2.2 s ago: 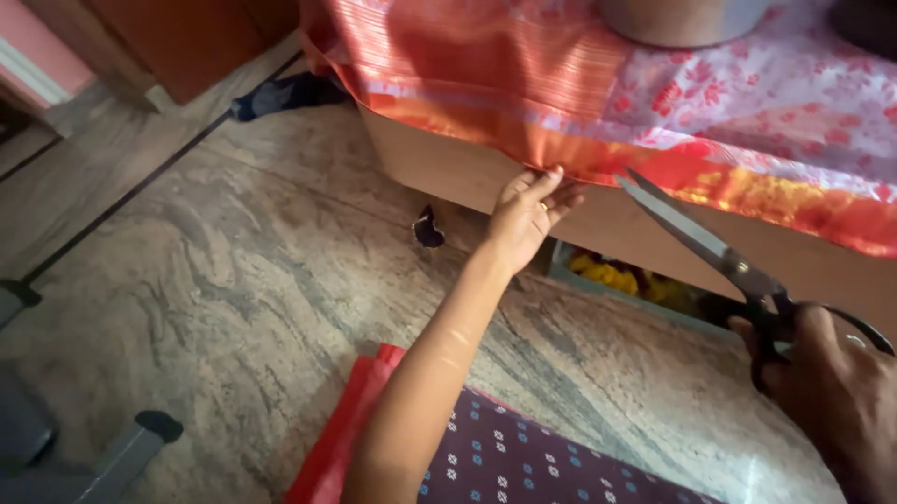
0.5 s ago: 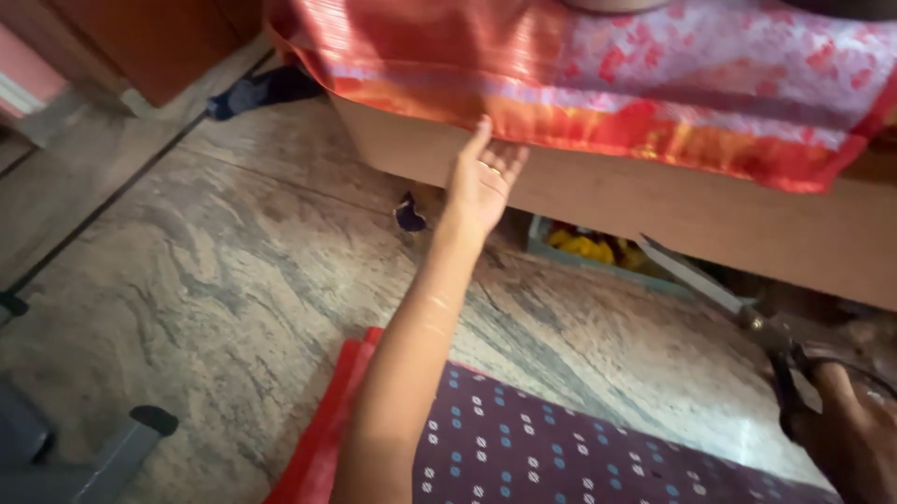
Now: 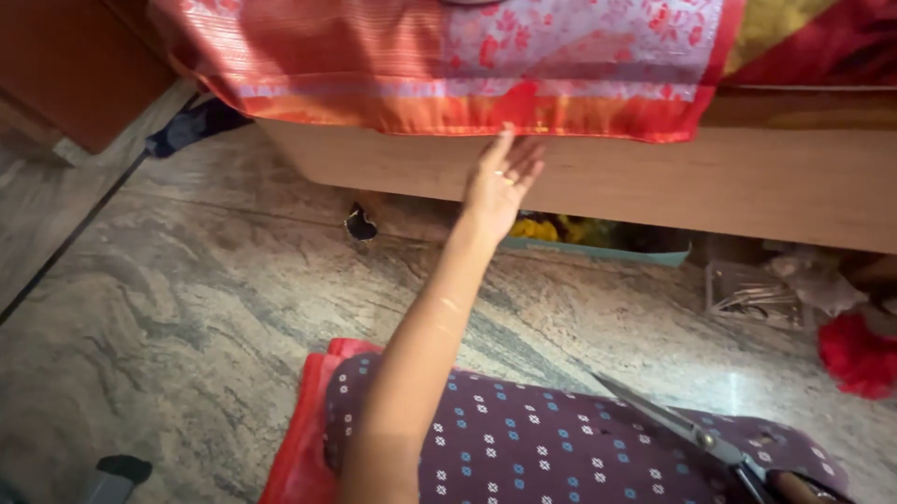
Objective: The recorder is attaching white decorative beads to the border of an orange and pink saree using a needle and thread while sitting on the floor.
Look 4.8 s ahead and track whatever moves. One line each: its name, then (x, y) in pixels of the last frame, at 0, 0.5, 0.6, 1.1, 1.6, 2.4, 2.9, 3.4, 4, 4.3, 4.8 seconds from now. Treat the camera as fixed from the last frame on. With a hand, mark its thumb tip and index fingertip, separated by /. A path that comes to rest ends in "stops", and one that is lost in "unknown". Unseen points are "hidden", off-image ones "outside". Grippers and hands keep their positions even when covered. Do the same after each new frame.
large black-handled scissors: (711, 378) (746, 459) (750, 451) (788, 360) (783, 339) (773, 466) (761, 478) (751, 482) (748, 458) stops
small clear plastic bag: (816, 280) (816, 280) (816, 280) (816, 280) (816, 280) (816, 280) (816, 280) (816, 280) (807, 274) (815, 270) (787, 287)
bunch of white beads: hidden hidden hidden hidden hidden hidden hidden (822, 259) (784, 254) (787, 253) (757, 287)
left hand: (498, 132)/(509, 128) (625, 135)/(635, 131) (630, 136)/(640, 132) (669, 148)/(677, 141) (687, 148)/(686, 144) unknown

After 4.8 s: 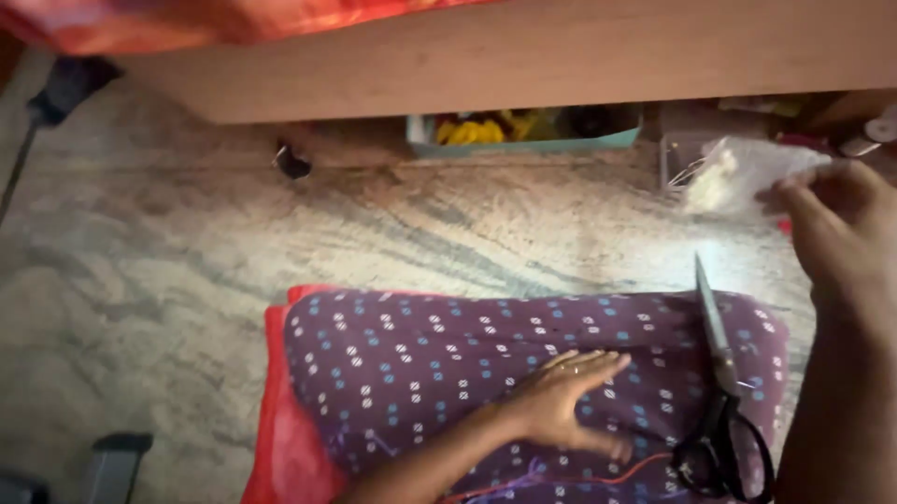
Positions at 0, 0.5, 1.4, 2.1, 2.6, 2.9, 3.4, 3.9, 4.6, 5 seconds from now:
small clear plastic bag: (743, 178) (471, 383) (462, 372) (415, 361) (421, 354) (429, 354) (430, 349) (383, 394) stops
bunch of white beads: (709, 182) (450, 379) (499, 385) (525, 397) (525, 397) (525, 397) (511, 394) (495, 403) (485, 418) (485, 418)
left hand: (605, 459)/(622, 358) (448, 348)/(470, 336) (446, 336)/(452, 337) (395, 318)/(398, 317) (503, 386)/(507, 382) (496, 406)/(501, 392) (506, 395)/(503, 386) (476, 343)/(477, 341) (478, 345)/(484, 343) (488, 358)/(488, 352)
right hand: (782, 195)/(786, 196) (554, 380)/(541, 376) (506, 383)/(502, 362) (562, 380)/(557, 369) (529, 391)/(526, 380) (561, 381)/(558, 375) (537, 397)/(533, 389) (529, 412)/(525, 402) (530, 384)/(527, 381) (509, 355)/(488, 345)

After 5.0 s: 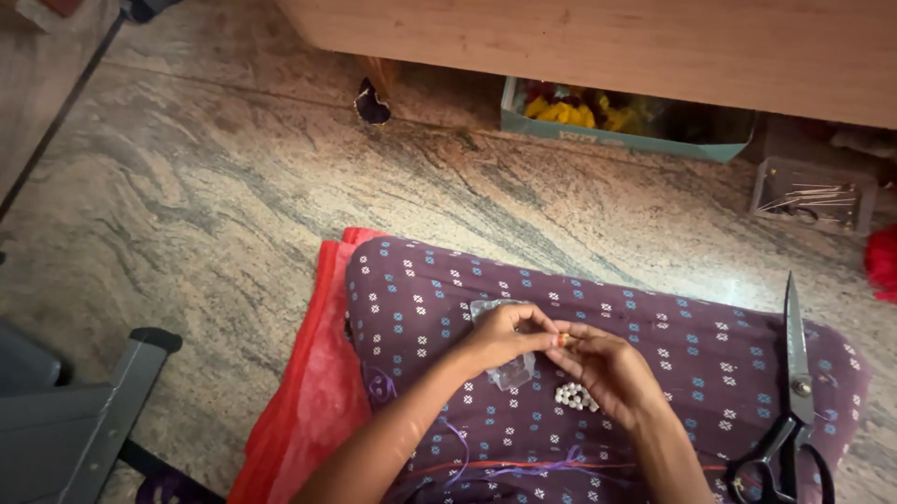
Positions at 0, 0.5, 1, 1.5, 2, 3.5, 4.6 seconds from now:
small clear plastic bag: (507, 361) (507, 361) (490, 355) (611, 215) (739, 141) hidden hidden
needle with purple thread: (535, 469) (535, 469) hidden hidden hidden (548, 458) (554, 455)
red thread strand: (561, 466) (561, 466) (561, 466) (561, 466) (561, 466) (561, 466) (622, 461)
left hand: (554, 341)/(553, 336) (527, 276)/(556, 307) (522, 282)/(555, 316) (509, 297)/(513, 269) (462, 278)/(460, 261) (591, 400)/(603, 396) (560, 437)/(569, 419)
right hand: (577, 342)/(554, 328) (569, 368)/(567, 361) (547, 394)/(528, 344) (657, 231)/(646, 230) (752, 157)/(746, 145) (689, 470)/(671, 440) outside/(685, 495)

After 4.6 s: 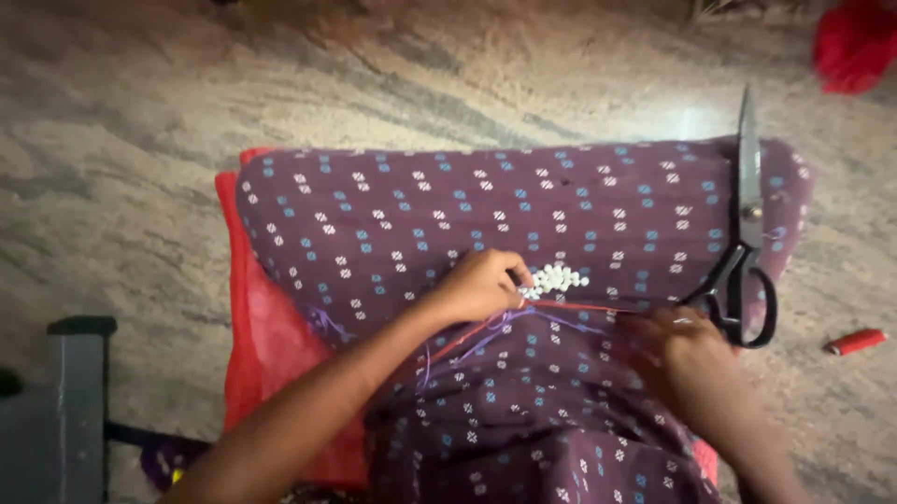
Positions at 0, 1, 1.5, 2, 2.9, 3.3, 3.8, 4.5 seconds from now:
needle with purple thread: (516, 316) (510, 347) hidden hidden (311, 55) (381, 145) (375, 158) (346, 162)
red thread strand: (568, 305) (504, 287) (467, 297) (442, 281) stops
left hand: (519, 300)/(526, 283) (445, 263)/(440, 273) (343, 248)/(347, 256) (599, 170)/(611, 128) (298, 47)/(294, 75) (478, 206)/(486, 197) (577, 301)/(587, 295) (580, 233)/(590, 222)
right hand: (636, 348)/(631, 322) (730, 405)/(725, 385) unknown

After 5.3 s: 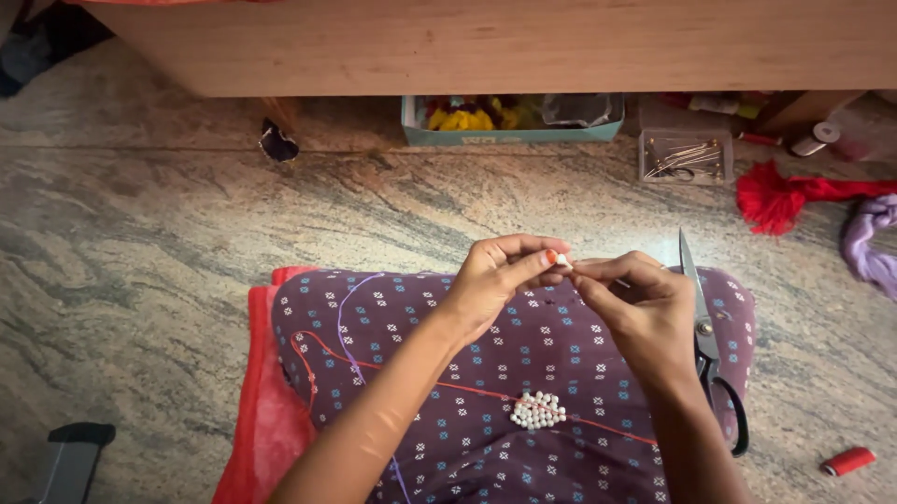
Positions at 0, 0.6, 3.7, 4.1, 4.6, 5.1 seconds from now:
needle with purple thread: (381, 276) (375, 272) (673, 340) (673, 340) (673, 340) (614, 311)
single white bead: (562, 260) (570, 288) (638, 364) stops
left hand: (547, 255)/(562, 249) (563, 286)/(572, 255) (734, 200)/(782, 156) (727, 154)/(748, 118) (617, 280)/(626, 277) (602, 350)/(631, 332)
right hand: (581, 283)/(579, 277) (581, 279)/(579, 275) outside (821, 440)/(801, 385) outside/(650, 475) (669, 361)/(674, 358)

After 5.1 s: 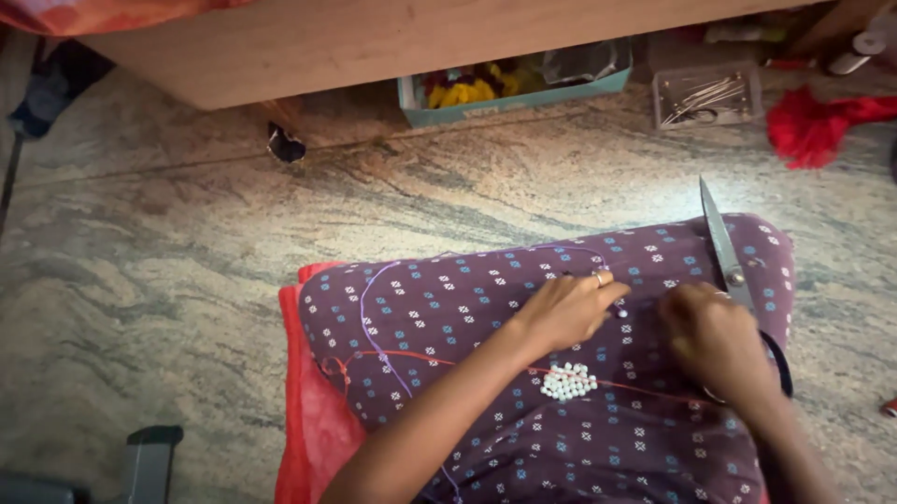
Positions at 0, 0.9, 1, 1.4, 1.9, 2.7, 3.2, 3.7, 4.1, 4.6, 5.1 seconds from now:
needle with purple thread: (600, 266) (648, 238) (652, 230) (634, 103) (557, 106) (518, 263) (530, 182) (530, 186) (542, 176) (535, 198) (544, 182)
single white bead: (622, 314) (612, 258) hidden hidden hidden hidden hidden hidden hidden hidden hidden
left hand: (598, 307)/(625, 286) (609, 257)/(614, 256) (603, 240)/(607, 249) (572, 121)/(559, 156) outside outside/(555, 10) outside outside outside stops
right hand: (666, 310)/(672, 306) (756, 189)/(759, 193) (775, 158)/(784, 162) (758, 50)/(764, 34) (634, 19)/(633, 4) outside outside outside outside outside outside

